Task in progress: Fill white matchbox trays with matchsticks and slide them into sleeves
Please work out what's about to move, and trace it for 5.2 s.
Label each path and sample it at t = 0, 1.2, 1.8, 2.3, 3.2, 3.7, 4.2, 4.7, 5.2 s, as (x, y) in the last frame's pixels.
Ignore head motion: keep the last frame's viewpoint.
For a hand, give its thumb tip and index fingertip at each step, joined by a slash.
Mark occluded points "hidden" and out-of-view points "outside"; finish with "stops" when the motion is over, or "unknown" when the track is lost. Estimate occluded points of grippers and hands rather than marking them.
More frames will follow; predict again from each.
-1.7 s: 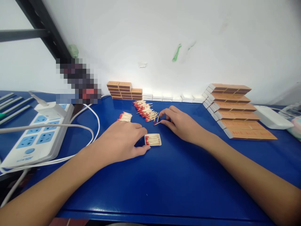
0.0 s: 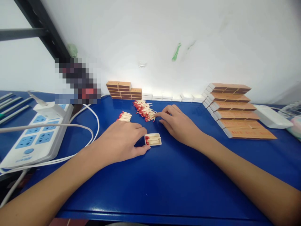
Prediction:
few red-tipped matchsticks: hidden hidden hidden hidden (152, 123) (150, 133) hidden hidden hidden
few red-tipped matchsticks: hidden hidden hidden hidden hidden (153, 127) (155, 128) (157, 121) (157, 121)
right hand: (162, 119)/(156, 119) (158, 137)/(158, 140) (157, 135)/(158, 138) (161, 121)/(158, 118) (157, 122)/(158, 124) (157, 133)/(159, 137) (158, 125)/(161, 129) (161, 120)/(163, 121) (163, 121)/(165, 124)

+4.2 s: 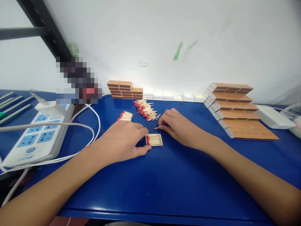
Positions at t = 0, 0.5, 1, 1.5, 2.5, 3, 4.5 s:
few red-tipped matchsticks: (156, 128) (157, 121) (158, 121) (161, 123) (164, 130) (162, 131) hidden
right hand: (159, 125)/(161, 129) (162, 119)/(164, 121) (164, 120)/(165, 123) (167, 120)/(168, 123) (168, 124)/(170, 127) (166, 129)/(168, 131) (161, 120)/(160, 121)

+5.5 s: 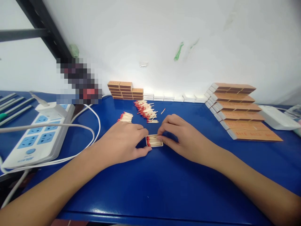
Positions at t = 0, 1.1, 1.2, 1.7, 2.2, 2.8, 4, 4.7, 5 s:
few red-tipped matchsticks: (153, 122) (153, 124) (153, 124) (154, 125) (153, 131) hidden hidden hidden hidden
few red-tipped matchsticks: hidden hidden hidden hidden (155, 122) (153, 122) (154, 132) hidden hidden
right hand: (160, 134)/(160, 136) (157, 124)/(159, 125) (158, 124)/(160, 126) (159, 126)/(160, 127) (158, 130)/(159, 133) (158, 123)/(158, 123) (159, 129)/(161, 131) (157, 136)/(151, 139) (157, 140)/(151, 142)

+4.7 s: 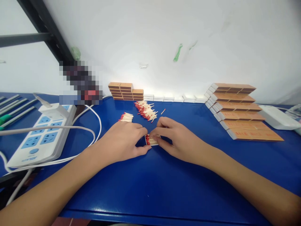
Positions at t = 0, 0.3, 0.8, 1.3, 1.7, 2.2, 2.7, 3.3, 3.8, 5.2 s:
white matchbox tray full of matches: (152, 140) (152, 140) (153, 140) (154, 140) (155, 142) (157, 144) (153, 137) (154, 136) (155, 133) (169, 154)
brown matchbox sleeve: (126, 85) (126, 85) (126, 85) (126, 85) (126, 85) (126, 83) (143, 78) (176, 127) (172, 134) (169, 154)
left hand: (147, 145)/(139, 141) (148, 145)/(140, 141) (148, 145)/(141, 140) (149, 147)/(145, 138) (149, 147)/(146, 140) (151, 151)/(145, 145) (147, 143)/(142, 139) (152, 139)/(149, 133) (153, 138)/(151, 132) (165, 183)/(169, 131)
right hand: (156, 136)/(151, 140) (157, 140)/(151, 142) (158, 138)/(156, 141) (172, 111)/(175, 114) (169, 95)/(171, 99) (126, 88)/(128, 85) (143, 83)/(146, 84) (178, 134)/(175, 126) (175, 142)/(172, 130) (175, 169)/(167, 144)

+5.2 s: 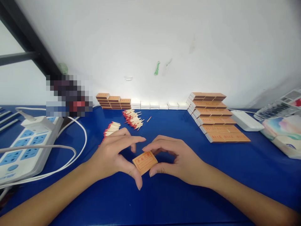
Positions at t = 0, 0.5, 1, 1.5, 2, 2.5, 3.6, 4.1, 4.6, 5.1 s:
white matchbox tray full of matches: (145, 163) (228, 105) (228, 102) (204, 102) (200, 101) (201, 102) (201, 102) (198, 102) stops
brown matchbox sleeve: (145, 163) (229, 105) (228, 102) (205, 102) (201, 101) (202, 101) (201, 101) (199, 101) stops
white matchbox tray: hidden hidden hidden hidden hidden hidden hidden hidden (144, 105) (137, 102)
left hand: (142, 190)/(146, 141) (143, 163)/(142, 140) (142, 164)/(141, 142) (141, 163)/(140, 143) (142, 164)/(139, 145) (143, 164)/(139, 145) (143, 164)/(139, 146) (137, 148)/(138, 148) (137, 148)/(134, 149) (131, 138)/(128, 136)
right hand: (149, 176)/(144, 153) (231, 108)/(234, 103) (229, 105)/(233, 100) (205, 103)/(209, 102) (200, 104)/(202, 100) (193, 105)/(200, 101) (195, 104)/(203, 102) (169, 113)/(167, 114) (143, 104)/(144, 104) (139, 105)/(140, 107)

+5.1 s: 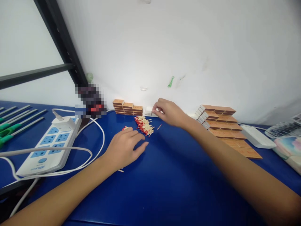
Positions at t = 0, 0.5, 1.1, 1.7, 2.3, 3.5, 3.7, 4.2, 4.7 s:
white matchbox tray: (151, 110) (151, 147) (153, 147) (153, 150) stops
few red-tipped matchsticks: hidden (152, 135) (156, 138) (159, 140) (155, 153) stops
left hand: (147, 143)/(143, 141) (147, 154)/(143, 147) (153, 155)/(148, 147) (152, 156)/(147, 149) (153, 158)/(149, 149) (152, 155)/(148, 148) stops
right hand: (153, 113)/(154, 115) (154, 136)/(151, 136) (158, 138)/(160, 140) (161, 139)/(163, 142) (157, 148)/(157, 149) (156, 147)/(156, 149) (156, 147)/(156, 150) (155, 134)/(153, 133) (157, 134)/(157, 135)

